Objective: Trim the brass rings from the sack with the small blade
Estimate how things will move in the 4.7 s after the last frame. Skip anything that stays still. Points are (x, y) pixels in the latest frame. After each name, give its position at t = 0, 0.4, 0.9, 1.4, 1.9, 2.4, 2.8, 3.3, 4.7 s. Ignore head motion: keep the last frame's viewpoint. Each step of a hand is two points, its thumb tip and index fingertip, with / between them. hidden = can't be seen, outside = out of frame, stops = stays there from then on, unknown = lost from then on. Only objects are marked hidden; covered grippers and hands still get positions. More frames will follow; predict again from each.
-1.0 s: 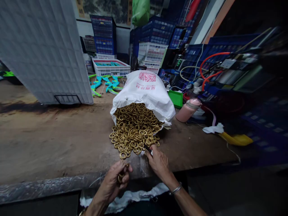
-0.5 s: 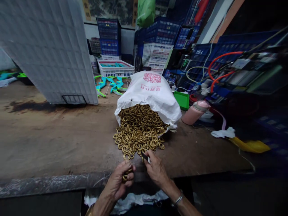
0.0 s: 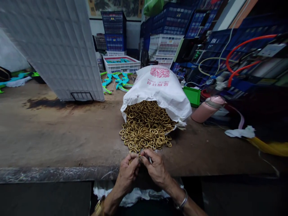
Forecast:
small black blade with white-wrapped handle: (148, 158) (148, 156) (149, 157) (147, 160) (142, 164) (147, 150) (143, 147) (152, 152) (152, 163)
handful of brass rings: (135, 160) (132, 164) (136, 163) (134, 162) (132, 164) (124, 196) hidden hidden hidden
left hand: (139, 157)/(139, 159) (141, 159)/(143, 162) (140, 159)/(140, 165) (139, 158)/(138, 163) (139, 161)/(138, 167) (130, 181)/(132, 186) (128, 179)/(130, 182) (131, 181)/(132, 189) (141, 166)/(141, 173)
right hand: (142, 157)/(141, 158) (142, 153)/(143, 161) (140, 156)/(142, 160) (145, 160)/(141, 160) (149, 168)/(142, 162) (150, 153)/(146, 147) (148, 149)/(144, 147) (146, 148)/(145, 151) (145, 161)/(144, 167)

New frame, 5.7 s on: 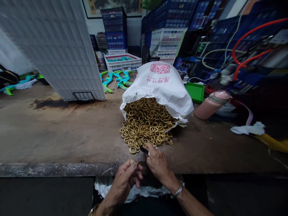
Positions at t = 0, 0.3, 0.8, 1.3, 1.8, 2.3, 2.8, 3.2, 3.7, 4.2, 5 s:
small black blade with white-wrapped handle: (146, 151) (140, 145) (149, 146) (150, 152) (148, 152) (145, 158) (142, 159) (142, 159) (145, 153) (137, 148) (151, 151)
handful of brass rings: (136, 166) (132, 165) (131, 165) (134, 155) (137, 157) (136, 157) (133, 157) (133, 157) (128, 172) (124, 169) (135, 156)
left hand: (137, 164)/(139, 169) (131, 161)/(133, 160) (134, 152)/(135, 153) (140, 155)/(140, 158) (141, 157)/(141, 162) (139, 156)/(137, 160) (138, 157)/(136, 160) (138, 157)/(136, 161) (132, 160)/(134, 167) (126, 156)/(129, 160) (139, 154)/(137, 159)
right hand: (152, 156)/(146, 149) (144, 148)/(141, 145) (142, 144)/(142, 147) (141, 150)/(141, 152) (140, 150)/(142, 157) (145, 159)/(141, 159) (148, 164)/(140, 158) (148, 164)/(142, 158) (148, 156)/(144, 153) (142, 151)/(138, 147) (141, 154)/(144, 157)

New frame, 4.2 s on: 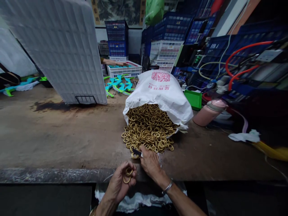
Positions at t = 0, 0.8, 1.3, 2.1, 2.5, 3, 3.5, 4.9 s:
small black blade with white-wrapped handle: (140, 154) (155, 157) (152, 159) (151, 160) (151, 164) (145, 166) (143, 154) (147, 158)
handful of brass rings: (128, 175) (139, 161) (141, 163) (140, 164) (139, 163) (136, 163) (134, 171) (136, 162)
left hand: (129, 162)/(132, 166) (143, 160)/(141, 165) (143, 159)/(140, 165) (145, 164)/(144, 172) (142, 162)/(141, 168) (142, 163)/(141, 168) (135, 165)/(139, 175) (139, 159)/(138, 167)
right hand: (145, 156)/(140, 153) (146, 159)/(147, 163) (145, 160)/(144, 159) (142, 159)/(145, 167) (147, 163)/(144, 167) (150, 173)/(143, 166) (148, 158)/(143, 151) (140, 156)/(142, 161)

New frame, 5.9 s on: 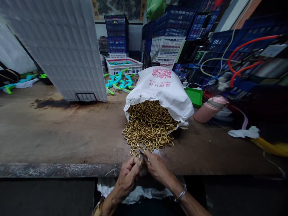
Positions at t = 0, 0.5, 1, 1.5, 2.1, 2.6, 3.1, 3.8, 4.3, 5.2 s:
small black blade with white-wrapped handle: (145, 157) (143, 152) (147, 154) (147, 154) (145, 159) (145, 156) (138, 155) (150, 152) (151, 152) (149, 158)
handful of brass rings: (137, 161) (129, 169) (131, 166) (137, 158) (136, 158) (132, 167) (121, 167) (132, 165) (134, 164) (136, 159)
left hand: (141, 162)/(139, 170) (133, 158)/(134, 160) (135, 154)/(134, 157) (140, 157)/(139, 163) (137, 157)/(136, 162) (136, 162)/(134, 167) (123, 157)/(125, 156) (139, 162)/(141, 158) (141, 162)/(142, 164) (138, 158)/(138, 163)
right hand: (149, 162)/(144, 160) (144, 154)/(143, 149) (145, 155)/(144, 154) (140, 153)/(143, 157) (145, 161)/(142, 162) (150, 162)/(145, 158) (141, 158)/(138, 154) (143, 156)/(144, 156) (142, 154)/(142, 159) (144, 157)/(144, 162)

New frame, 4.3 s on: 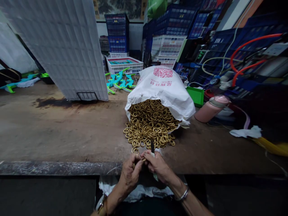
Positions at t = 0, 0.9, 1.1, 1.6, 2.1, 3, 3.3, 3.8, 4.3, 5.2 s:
small black blade with white-wrapped handle: (153, 151) (150, 157) (146, 159) (147, 153) (138, 151) (137, 151) (148, 150) (153, 154) (154, 161) (148, 171)
handful of brass rings: (135, 163) (137, 158) (137, 158) (126, 164) (122, 164) (127, 159) (135, 156) (138, 162) (143, 168) (141, 178)
left hand: (143, 161)/(144, 163) (140, 157)/(139, 162) (139, 156)/(139, 162) (128, 154)/(129, 160) (124, 153)/(126, 152) (129, 152)/(128, 155) (138, 158)/(140, 152) (144, 160)/(146, 163) (148, 167)/(144, 172) (144, 179)/(140, 183)
right hand: (143, 153)/(143, 158) (146, 156)/(145, 161) (149, 164)/(142, 162) (148, 156)/(144, 155) (140, 153)/(138, 151) (140, 155)/(137, 152) (141, 155)/(143, 157) (146, 154)/(147, 159) (146, 160)/(147, 165) (154, 179)/(145, 174)

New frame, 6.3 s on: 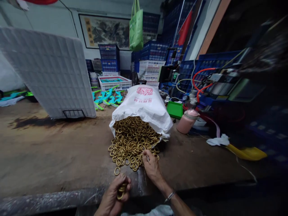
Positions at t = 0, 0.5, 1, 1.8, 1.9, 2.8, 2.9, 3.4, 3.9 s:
small black blade with white-wrapped handle: (147, 157) (140, 164) (140, 168) (134, 178) (134, 178) (137, 165) (138, 163) (142, 160) (142, 159)
handful of brass rings: (122, 190) (124, 173) (127, 175) (125, 176) (125, 176) (117, 190) (117, 190) (119, 178) (125, 173)
left hand: (126, 175)/(126, 180) (132, 167)/(131, 171) (133, 174)/(132, 181) (130, 173)/(127, 179) (130, 174)/(127, 181) (122, 175)/(123, 176) (122, 175)/(123, 176) (128, 172)/(128, 174) (130, 171)/(133, 168)
right hand: (144, 156)/(141, 155) (132, 164)/(132, 164) (133, 169)/(135, 174) (140, 183)/(133, 178) (141, 183)/(133, 177) (141, 167)/(139, 164) (141, 166)/(139, 163) (137, 161)/(136, 161) (132, 161)/(132, 163)

